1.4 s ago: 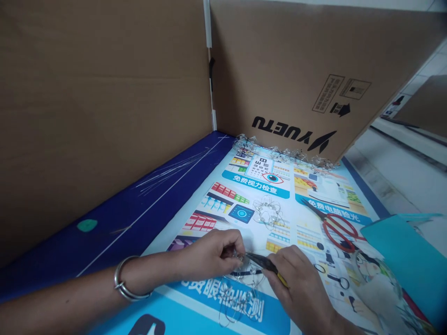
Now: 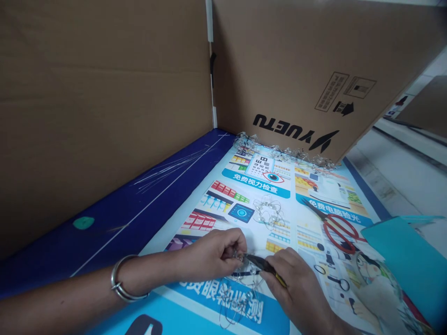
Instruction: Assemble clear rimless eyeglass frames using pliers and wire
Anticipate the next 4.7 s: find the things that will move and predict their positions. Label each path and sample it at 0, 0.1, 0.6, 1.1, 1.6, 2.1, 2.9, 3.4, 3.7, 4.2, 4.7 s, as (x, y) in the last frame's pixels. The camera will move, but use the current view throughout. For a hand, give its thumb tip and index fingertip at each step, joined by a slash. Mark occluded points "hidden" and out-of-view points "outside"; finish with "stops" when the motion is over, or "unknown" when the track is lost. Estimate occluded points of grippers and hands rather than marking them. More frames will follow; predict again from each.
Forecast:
left hand: (237, 263)/(241, 256) (237, 263)/(243, 254) (236, 260)/(241, 253) (238, 257)/(244, 258) (238, 256)/(245, 260) (244, 252)/(246, 255) (243, 252)/(244, 257) (245, 252)/(243, 258) (243, 250)/(242, 257) (244, 257)/(245, 264) (244, 255)/(243, 262)
right hand: (266, 271)/(264, 266) (267, 271)/(264, 266) (268, 269)/(265, 264) (268, 269)/(264, 264) (266, 269)/(263, 268) (267, 267)/(265, 267) (266, 268)/(264, 265) (264, 271)/(263, 268) (267, 273)/(266, 268) (271, 275)/(272, 278) (271, 275)/(271, 277)

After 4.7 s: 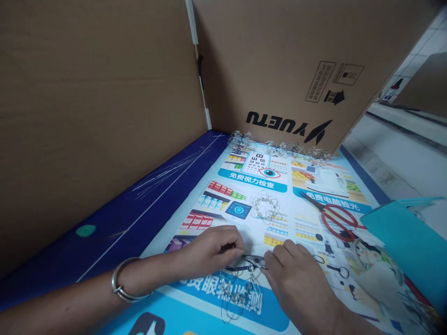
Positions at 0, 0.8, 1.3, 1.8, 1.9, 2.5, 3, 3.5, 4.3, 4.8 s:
needle-nose pliers with yellow-black handles: (260, 262) (261, 259) (261, 259) (263, 258) (263, 257) (262, 255) (264, 254) (265, 255) (266, 245) (266, 247)
left hand: (241, 249)/(239, 256) (241, 258)/(244, 250) (231, 254)/(240, 252) (235, 251)/(237, 256) stops
right hand: (269, 268)/(269, 269) (265, 266)/(266, 265) (266, 267)/(265, 263) (265, 263)/(265, 259) (265, 262)/(264, 260) (265, 261)/(264, 260) (266, 260)/(266, 261) (267, 260)/(267, 263) (281, 250)/(270, 239) (283, 252)/(271, 242)

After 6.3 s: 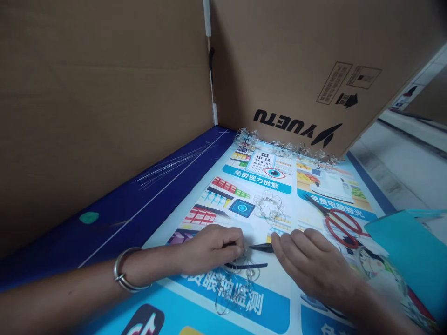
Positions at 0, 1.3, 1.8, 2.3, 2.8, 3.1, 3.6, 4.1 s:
needle-nose pliers with yellow-black handles: (268, 248) (263, 254) (261, 253) stops
beaded wire frame with black band: (237, 279) (239, 278) (241, 276) (242, 273) (242, 272) stops
left hand: (241, 250)/(237, 259) (239, 243)/(233, 253) (239, 241)/(235, 250) (240, 239)/(236, 247) stops
right hand: (287, 256)/(272, 240) (270, 260)/(269, 256) (271, 259)/(270, 258) (274, 260)/(267, 252) (274, 260)/(269, 253) (272, 259)/(268, 252) (270, 259)/(268, 256) (268, 256)/(268, 256)

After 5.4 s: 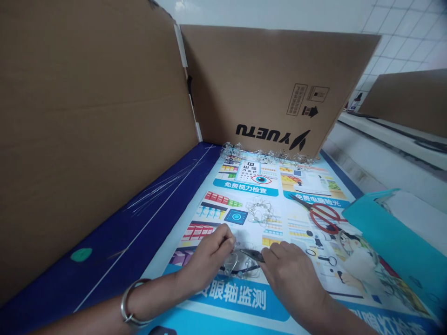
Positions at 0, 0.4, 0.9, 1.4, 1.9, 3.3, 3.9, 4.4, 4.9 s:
needle-nose pliers with yellow-black handles: (257, 256) (258, 250) (256, 247) (256, 249) (260, 249) (257, 255) (264, 240) (268, 246) (267, 253)
beaded wire frame with black band: (240, 267) (240, 267) (241, 265) (241, 266) (240, 265) (242, 269) (243, 279) stops
left hand: (234, 239)/(233, 249) (235, 237)/(233, 247) (236, 238)/(233, 248) (236, 240)/(233, 250) (235, 236)/(233, 246) (236, 240)/(234, 250) (243, 249)/(240, 258) stops
right hand: (265, 262)/(266, 264) (263, 255)/(264, 254) (261, 253)/(262, 252) (260, 255)/(262, 255) (264, 256)/(265, 256) (263, 261)/(266, 263) (278, 243)/(270, 237) (279, 247)/(272, 243) (280, 252)/(274, 251)

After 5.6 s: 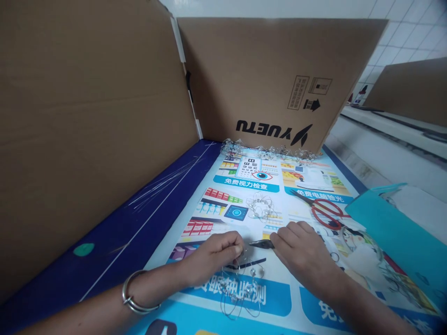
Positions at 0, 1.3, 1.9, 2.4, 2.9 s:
needle-nose pliers with yellow-black handles: (267, 244) (268, 254) (263, 255) stops
right hand: (278, 243)/(273, 242) (270, 256)/(266, 251) (269, 255)/(267, 253) (272, 256)/(268, 254) (271, 259)/(271, 261)

